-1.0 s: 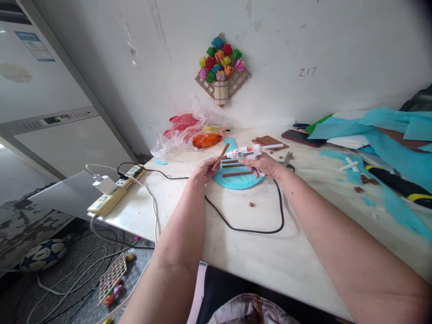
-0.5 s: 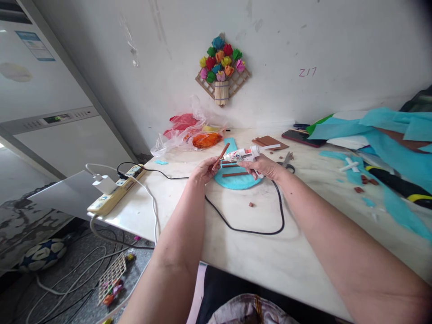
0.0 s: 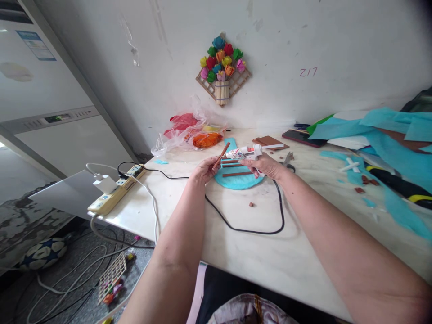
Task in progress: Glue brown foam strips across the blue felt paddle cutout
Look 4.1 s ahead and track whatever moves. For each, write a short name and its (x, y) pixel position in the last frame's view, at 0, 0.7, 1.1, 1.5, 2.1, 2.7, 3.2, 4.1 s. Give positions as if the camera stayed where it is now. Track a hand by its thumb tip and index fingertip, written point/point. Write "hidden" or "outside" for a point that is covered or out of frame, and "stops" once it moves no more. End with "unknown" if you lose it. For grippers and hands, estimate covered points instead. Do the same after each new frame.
white hot glue gun: (248, 152) (249, 152) (247, 154) (252, 149) (245, 157) (248, 153) (256, 148) (275, 139)
brown foam strip: (222, 154) (222, 154) (223, 154) (223, 155) (222, 153) (222, 154) (224, 156) (237, 153)
left hand: (218, 158)/(221, 158) (218, 159)/(220, 158) (218, 160)/(218, 159) (219, 159)/(221, 157) (218, 158)/(221, 157) (218, 159)/(219, 158) (219, 160)/(221, 159) (229, 156)/(229, 158)
right hand: (240, 163)/(246, 165) (239, 164)/(244, 166) (238, 165)/(244, 167) (244, 160)/(249, 164) (237, 167)/(238, 168) (240, 164)/(246, 167) (247, 158)/(251, 160) (261, 143)/(264, 146)

